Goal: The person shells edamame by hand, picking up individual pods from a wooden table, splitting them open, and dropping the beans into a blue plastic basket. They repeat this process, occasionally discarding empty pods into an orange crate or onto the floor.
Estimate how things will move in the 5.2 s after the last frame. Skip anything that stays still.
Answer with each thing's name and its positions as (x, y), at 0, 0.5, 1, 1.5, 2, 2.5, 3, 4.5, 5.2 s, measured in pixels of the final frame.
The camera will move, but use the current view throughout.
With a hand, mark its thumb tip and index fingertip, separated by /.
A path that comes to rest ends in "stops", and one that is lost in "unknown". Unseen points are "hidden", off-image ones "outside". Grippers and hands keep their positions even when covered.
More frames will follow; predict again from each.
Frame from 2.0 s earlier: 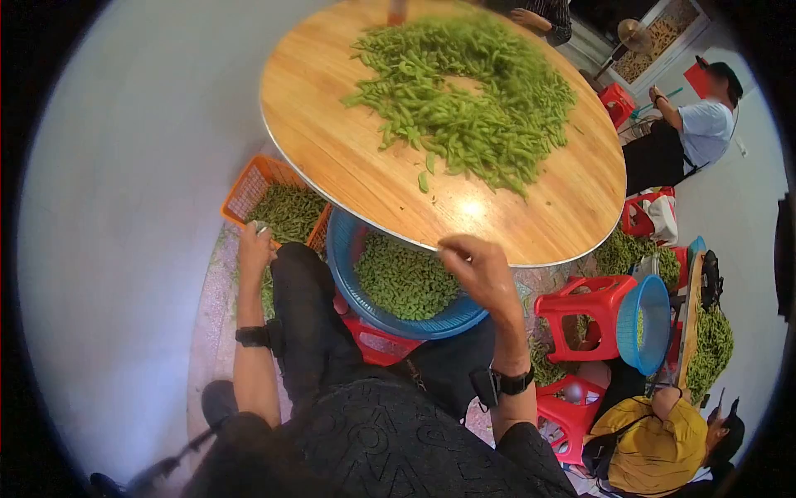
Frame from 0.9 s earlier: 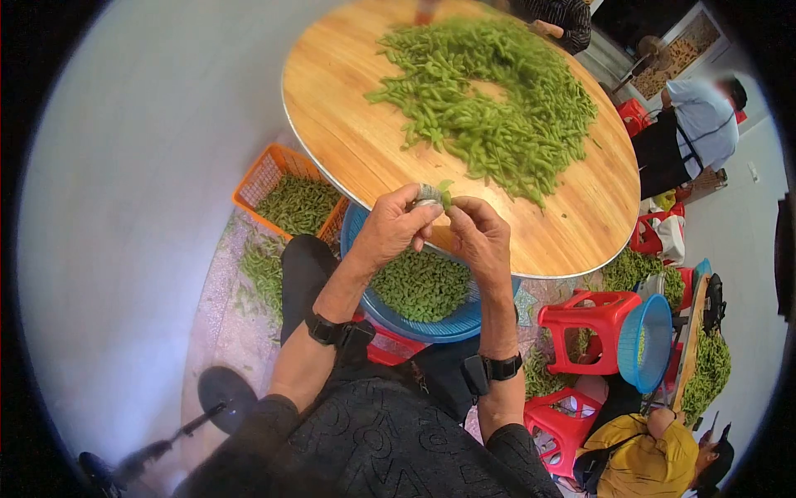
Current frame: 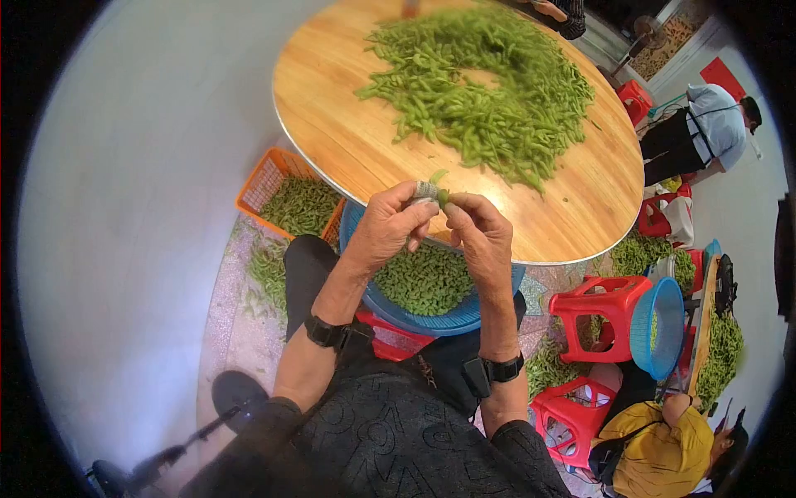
green edamame pod: (443, 197) (443, 201) (445, 214) (444, 216) (450, 220) (441, 217) (435, 216) hidden hidden
green edamame pod: (438, 176) (438, 176) (438, 176) (438, 176) (438, 176) (438, 176) (438, 176) (402, 182) (407, 202)
left hand: (432, 205)/(438, 207) (436, 211)/(437, 212) (441, 223)/(440, 227) (435, 221)/(437, 222) (439, 230)/(439, 226) (428, 225)/(427, 222) (427, 225)/(422, 217) (310, 213)/(316, 211) (397, 209)/(399, 210)
right hand: (451, 207)/(448, 199) (459, 211)/(457, 202) (456, 216)/(450, 212) (459, 213)/(444, 217) (459, 215)/(450, 215) (461, 221)/(446, 215) (445, 218)/(439, 210) (401, 180)/(399, 179) (415, 205)/(410, 194)

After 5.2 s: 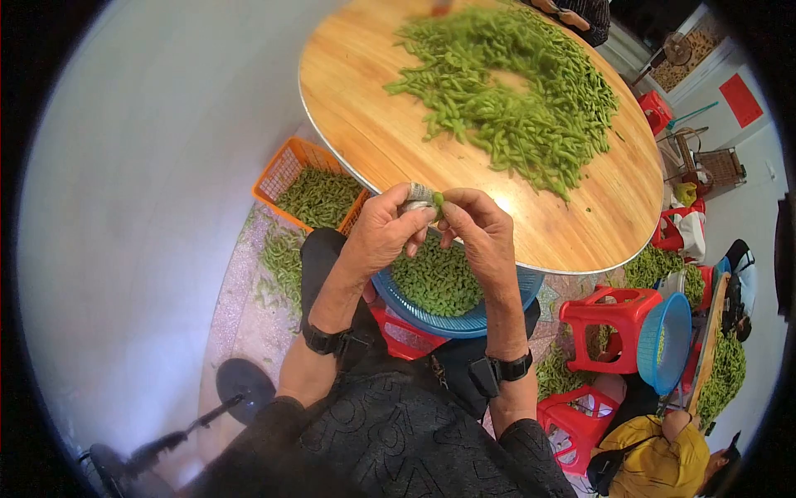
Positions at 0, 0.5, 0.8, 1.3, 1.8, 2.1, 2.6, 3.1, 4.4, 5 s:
green edamame pod: (438, 203) (445, 210) (442, 211) (452, 211) (461, 220) (464, 216) (463, 217) (348, 192) hidden hidden
green edamame pod: hidden hidden hidden hidden hidden hidden hidden hidden (481, 188) (476, 208)
left hand: (430, 210)/(431, 211) (438, 214)/(439, 217) (439, 218)/(431, 215) (448, 226)/(435, 219) (455, 220)/(453, 224) (458, 221)/(456, 224) (458, 227)/(455, 225) (341, 193)/(346, 187) (441, 206)/(445, 207) (470, 215)/(472, 222)
right hand: (448, 207)/(443, 195) (456, 214)/(448, 204) (454, 206)/(447, 205) (460, 215)/(452, 216) (482, 218)/(462, 212) (481, 216)/(471, 206) (472, 223)/(464, 212) (480, 262)/(474, 259) (489, 194)/(482, 189) (482, 222)/(488, 208)

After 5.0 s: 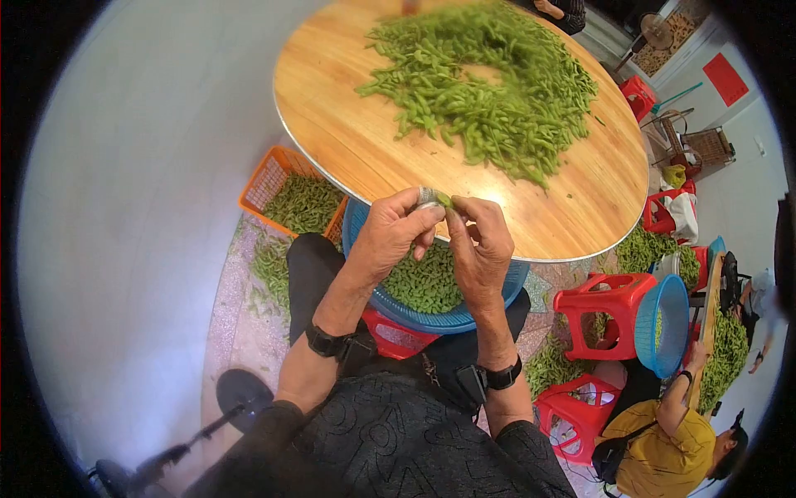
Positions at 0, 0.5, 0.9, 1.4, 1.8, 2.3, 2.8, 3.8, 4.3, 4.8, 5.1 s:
green edamame pod: (444, 200) (446, 203) (447, 203) (452, 209) (451, 211) (455, 222) (453, 233) hidden hidden hidden hidden
left hand: (438, 208)/(442, 215) (439, 209)/(442, 215) (440, 215)/(448, 214) (447, 217)/(449, 220) (447, 220)/(446, 223) (447, 234)/(442, 235) (446, 248)/(438, 244) (281, 208)/(287, 206) (291, 216)/(292, 222) (303, 211)/(302, 220) (313, 205)/(313, 214)
right hand: (451, 214)/(457, 200) (452, 217)/(459, 200) (455, 219)/(462, 202) (458, 223)/(467, 206) (457, 224)/(459, 209) (466, 223)/(452, 222) (462, 233)/(453, 226) (464, 261)/(465, 258) (522, 171)/(516, 158) (515, 181)/(519, 170) (512, 180)/(516, 176)

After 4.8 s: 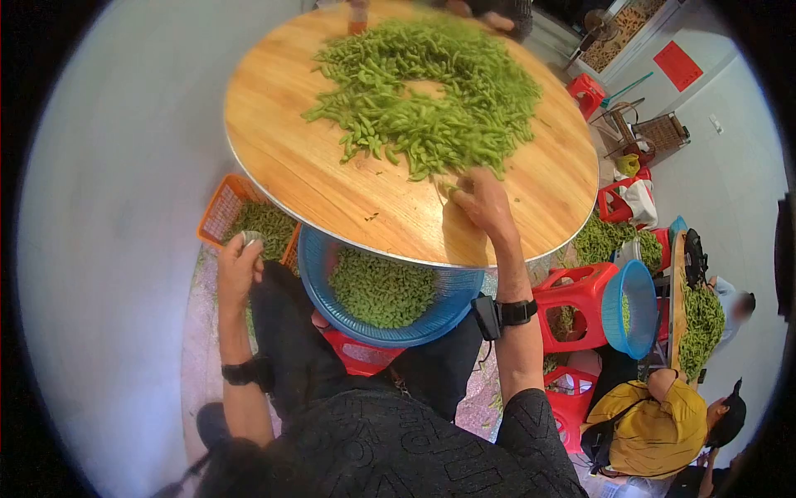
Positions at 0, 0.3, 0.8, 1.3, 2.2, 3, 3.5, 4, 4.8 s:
long green edamame pod: hidden hidden (449, 192) (402, 227) (404, 246) (395, 241) (394, 244) (399, 255) (395, 250)
left hand: (258, 241)/(258, 249) (267, 235)/(268, 243) (341, 227)/(347, 226) (392, 237)/(397, 238) (395, 254)/(398, 254) (385, 250)/(389, 251) (386, 255)/(384, 259) (385, 256)/(385, 261) (385, 267)/(380, 262)
right hand: (460, 192)/(463, 181) (457, 192)/(461, 187) (455, 195)/(451, 188) (415, 239)/(407, 229) (421, 255)/(409, 245) (398, 262)/(392, 235) (406, 252)/(394, 252) (410, 254)/(397, 265) (401, 248)/(392, 243)

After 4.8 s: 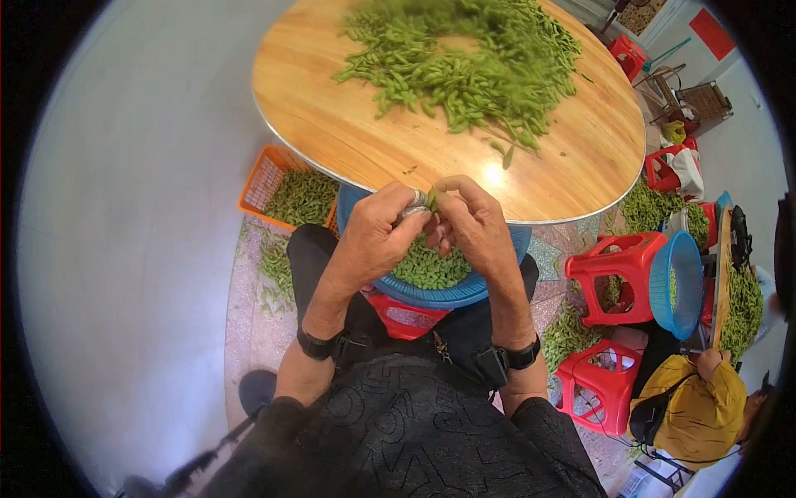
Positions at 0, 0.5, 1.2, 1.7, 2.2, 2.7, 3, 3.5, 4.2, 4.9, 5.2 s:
long green edamame pod: (432, 199) (428, 187) (424, 203) (425, 203) (421, 207) (418, 207) (418, 209) (419, 207) (428, 210) (415, 206) (418, 209)
left hand: (421, 217)/(416, 212) (419, 206)/(413, 206) (417, 207)/(419, 206) (427, 211)/(430, 214) (412, 210)/(416, 209) (409, 214)/(412, 208) (404, 215)/(409, 205) (403, 215)/(407, 206) (418, 222)/(416, 214) stops
right hand: (438, 197)/(429, 193) (438, 191)/(428, 200) (440, 207)/(427, 219) (429, 204)/(423, 213) (443, 212)/(429, 218) (442, 217)/(430, 220) (454, 227)/(435, 239) (441, 225)/(427, 226) (445, 218)/(433, 231) (428, 219)/(431, 217) (429, 221)/(431, 221)

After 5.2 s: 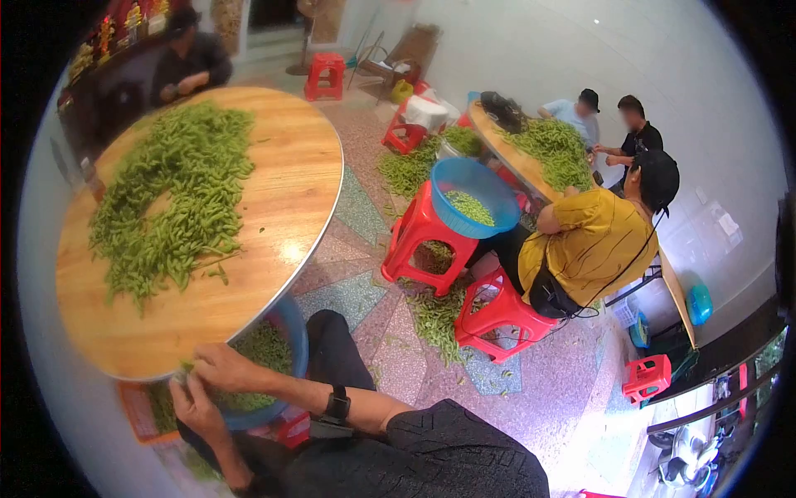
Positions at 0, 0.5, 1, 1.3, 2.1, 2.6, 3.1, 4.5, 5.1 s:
long green edamame pod: (188, 366) (187, 364) (187, 365) (185, 370) (192, 368) (185, 366) (181, 369) (157, 385) hidden
left hand: (190, 376)/(189, 371) (188, 374)/(191, 370) (186, 374)/(186, 366) (184, 380)/(182, 370) (193, 379)/(192, 376) (182, 376)/(182, 370) (180, 378)/(178, 370) (157, 394)/(156, 388) (129, 410)/(127, 405)
right hand: (198, 368)/(203, 365) (200, 371)/(204, 374) (201, 362)/(197, 361) (203, 370)/(199, 369) (201, 372)/(201, 372) (200, 368)/(195, 377) (192, 359)/(198, 374) (204, 374)/(192, 375) (223, 370)/(218, 364)

